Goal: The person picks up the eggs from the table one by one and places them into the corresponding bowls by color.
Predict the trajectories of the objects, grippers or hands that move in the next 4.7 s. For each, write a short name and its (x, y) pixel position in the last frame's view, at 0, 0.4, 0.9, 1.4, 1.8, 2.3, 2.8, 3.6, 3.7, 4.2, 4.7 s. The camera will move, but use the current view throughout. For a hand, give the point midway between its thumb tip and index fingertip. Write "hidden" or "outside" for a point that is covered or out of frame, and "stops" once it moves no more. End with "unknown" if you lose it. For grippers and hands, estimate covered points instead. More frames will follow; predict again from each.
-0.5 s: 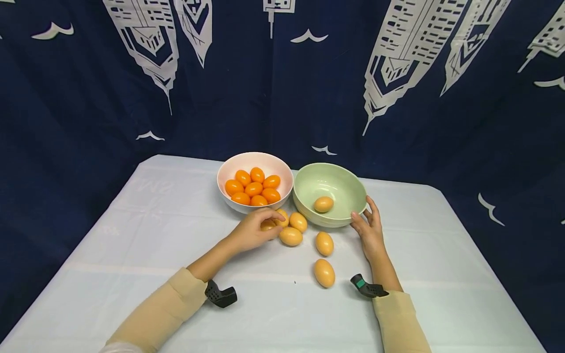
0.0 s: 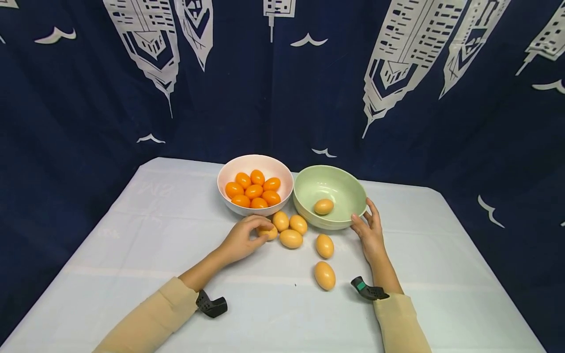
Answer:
light tan egg: (268, 232) (268, 232) (266, 234) (266, 234) (269, 234) (283, 220) (303, 205) (329, 199) (330, 200) (331, 198) (331, 204)
left hand: (277, 232) (275, 233) (275, 234) (275, 235) (277, 235) (292, 222) (310, 207) (337, 202) (338, 202) (338, 201) (337, 206)

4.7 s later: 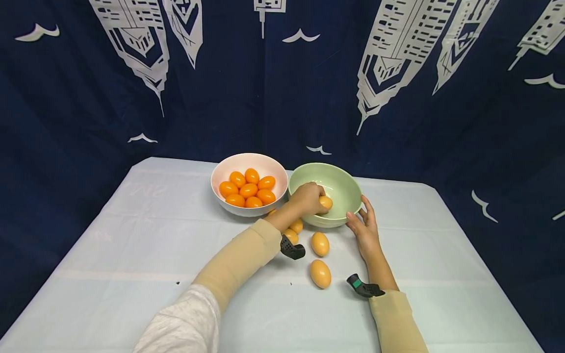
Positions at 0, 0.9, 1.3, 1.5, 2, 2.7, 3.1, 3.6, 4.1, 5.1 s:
left hand: (331, 203) (330, 206) (333, 199) (330, 199) (317, 201) (301, 214) (295, 220) (296, 233) (299, 240) (297, 246)

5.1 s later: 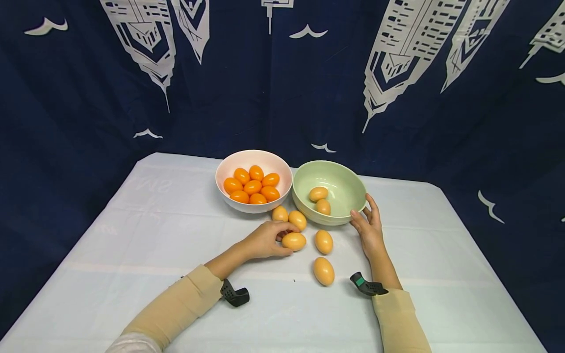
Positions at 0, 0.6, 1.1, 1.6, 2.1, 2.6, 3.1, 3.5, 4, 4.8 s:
light tan egg: (294, 241) (294, 241) (295, 235) (303, 223) (311, 206) (320, 193) (326, 189) (324, 191) (322, 197) (321, 204)
left hand: (301, 244) (301, 243) (303, 238) (311, 227) (319, 208) (328, 195) (334, 190) (333, 192) (329, 197) (327, 205)

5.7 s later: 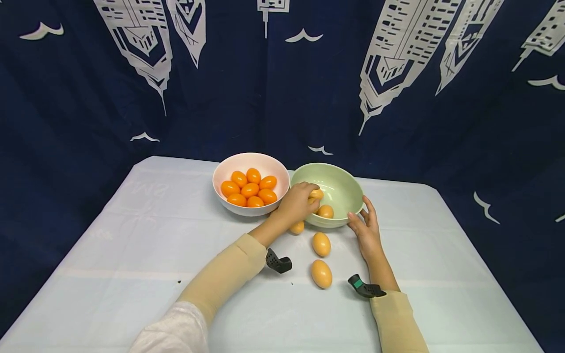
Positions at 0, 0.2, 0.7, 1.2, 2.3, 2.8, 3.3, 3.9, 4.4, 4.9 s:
light tan egg: (279, 221) (279, 221) (279, 221) (279, 221) (279, 221) (278, 220) (277, 224) (272, 229) (279, 224) (295, 211)
left hand: (324, 194) (324, 196) (315, 200) (299, 206) (283, 223) (287, 220) (286, 224) (286, 227) (295, 223) (310, 212)

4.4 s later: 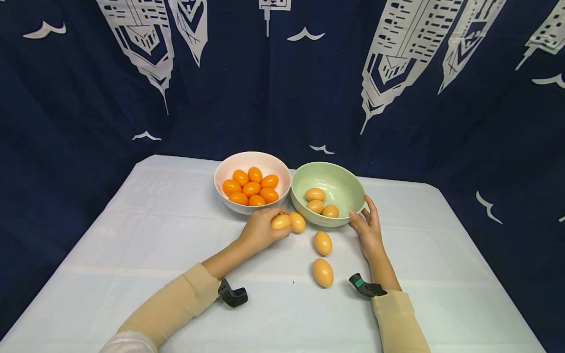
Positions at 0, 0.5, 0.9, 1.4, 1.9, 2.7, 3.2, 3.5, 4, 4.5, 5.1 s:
light tan egg: (281, 223) (296, 210) (309, 201) (320, 193) (323, 194) (321, 195) (322, 189) (322, 186) (322, 186) (320, 186) (310, 186)
left hand: (296, 222) (311, 211) (324, 200) (335, 193) (336, 195) (332, 197) (328, 198) (325, 200) (325, 198) (328, 188) (324, 188)

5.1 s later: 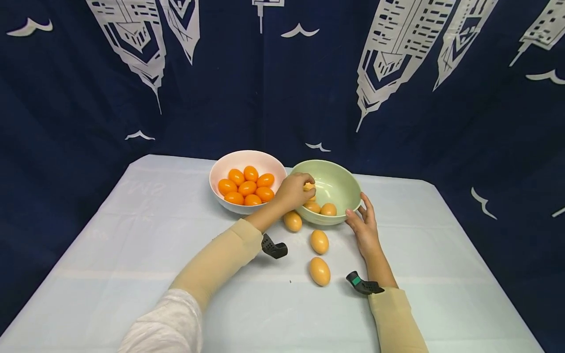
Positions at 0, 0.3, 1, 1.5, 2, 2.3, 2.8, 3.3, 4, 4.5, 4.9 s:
light tan egg: (293, 222) (293, 222) (293, 222) (293, 222) (292, 222) (292, 221) (291, 222) (292, 224) (299, 222) (304, 213) (307, 205)
left hand: (320, 187) (316, 190) (303, 208) (304, 219) (302, 221) (302, 222) (301, 224) (302, 226) (309, 224) (314, 215) (317, 206)

